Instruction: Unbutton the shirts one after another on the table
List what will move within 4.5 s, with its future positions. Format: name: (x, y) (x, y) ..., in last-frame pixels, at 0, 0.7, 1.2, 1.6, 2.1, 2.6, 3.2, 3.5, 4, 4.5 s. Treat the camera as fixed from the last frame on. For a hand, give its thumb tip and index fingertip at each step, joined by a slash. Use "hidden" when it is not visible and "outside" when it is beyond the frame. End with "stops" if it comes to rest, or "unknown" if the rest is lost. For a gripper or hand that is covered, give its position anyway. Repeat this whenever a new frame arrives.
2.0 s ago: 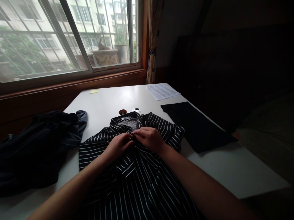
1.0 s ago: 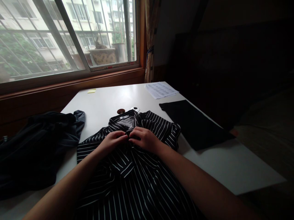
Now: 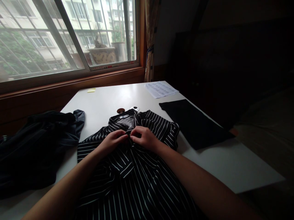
right hand: (132, 137)/(132, 138) (132, 136)/(132, 136) (132, 136)/(132, 136) (132, 137)/(132, 136) (132, 136)/(132, 136) (132, 136)/(132, 136) (132, 136)/(132, 136) (132, 136)/(132, 136) (131, 138)/(131, 137) (131, 138)/(127, 129)

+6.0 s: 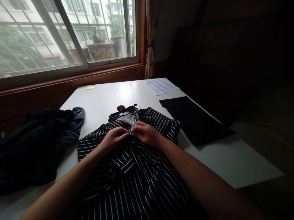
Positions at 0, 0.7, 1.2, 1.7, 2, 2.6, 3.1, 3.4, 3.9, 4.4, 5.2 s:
right hand: (134, 135)/(133, 135) (132, 135)/(128, 134) (135, 134)/(131, 137) (134, 134)/(129, 136) (133, 133)/(131, 134) (131, 137)/(130, 133) (131, 135)/(130, 130) (131, 138)/(129, 134) (130, 138)/(132, 135) (132, 134)/(131, 131) (139, 129)/(137, 125)

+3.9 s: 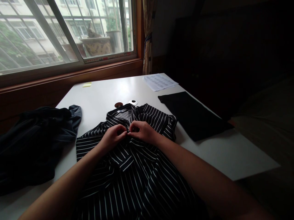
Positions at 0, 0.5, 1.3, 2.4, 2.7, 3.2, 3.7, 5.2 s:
left hand: (128, 133)/(127, 132) (127, 131)/(129, 130) (124, 130)/(126, 128) (118, 129)/(121, 127) (128, 136)/(130, 134) (131, 140)/(131, 137) (127, 135)/(128, 136) (125, 131)/(125, 132)
right hand: (129, 135)/(131, 132) (130, 131)/(129, 128) (137, 125)/(135, 121) (139, 139)/(134, 134) (136, 137)/(134, 135) (136, 137)/(134, 134) (133, 140)/(136, 133) (131, 133)/(129, 135)

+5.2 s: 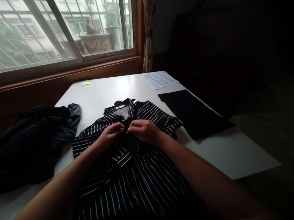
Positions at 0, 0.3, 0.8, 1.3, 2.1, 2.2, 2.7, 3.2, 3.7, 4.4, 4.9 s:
left hand: (125, 130)/(125, 131) (125, 130)/(126, 131) (122, 125)/(121, 128) (122, 125)/(122, 126) (116, 120)/(121, 122) (116, 120)/(119, 120) (122, 129)/(124, 124) (122, 128)/(123, 122) (123, 127)/(122, 121) (128, 135)/(129, 134) (129, 139)/(129, 138)
right hand: (131, 131)/(129, 134) (131, 131)/(128, 133) (136, 124)/(136, 125) (135, 125)/(132, 121) (173, 98)/(171, 95) (183, 97)/(184, 92) (157, 107)/(152, 108) (133, 138)/(126, 138) (133, 139)/(128, 139) (134, 132)/(133, 135) (132, 133)/(131, 135)

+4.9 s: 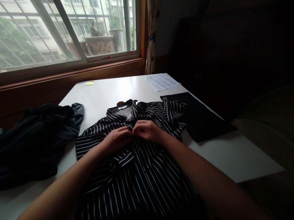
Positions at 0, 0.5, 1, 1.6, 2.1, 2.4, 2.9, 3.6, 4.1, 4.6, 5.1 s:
right hand: (135, 133)/(134, 135) (134, 135)/(134, 134) (134, 134)/(134, 128) (134, 138)/(133, 135) (135, 138)/(133, 136) (135, 138)/(133, 136) (135, 138)/(133, 137) (135, 136)/(134, 135) (134, 137)/(134, 136) (133, 137)/(130, 129) (134, 136)/(134, 134)

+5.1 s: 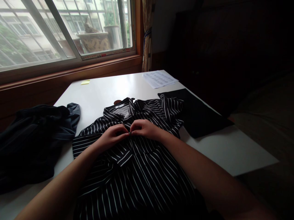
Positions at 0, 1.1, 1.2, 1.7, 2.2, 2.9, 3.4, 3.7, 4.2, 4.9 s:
left hand: (130, 135)/(129, 136) (129, 134)/(128, 135) (129, 134)/(128, 135) (129, 134)/(128, 135) (129, 135)/(129, 136) (129, 134)/(129, 135) (118, 125)/(118, 122) (116, 124)/(115, 118) (105, 120)/(104, 116) (96, 118)/(96, 114)
right hand: (131, 134)/(131, 132) (132, 134)/(132, 132) (132, 134)/(132, 132) (131, 134)/(131, 132) (130, 135)/(131, 133) (130, 134)/(131, 132) (137, 125)/(135, 124) (143, 121)/(141, 118) (147, 118)/(145, 112) (148, 116)/(147, 111)

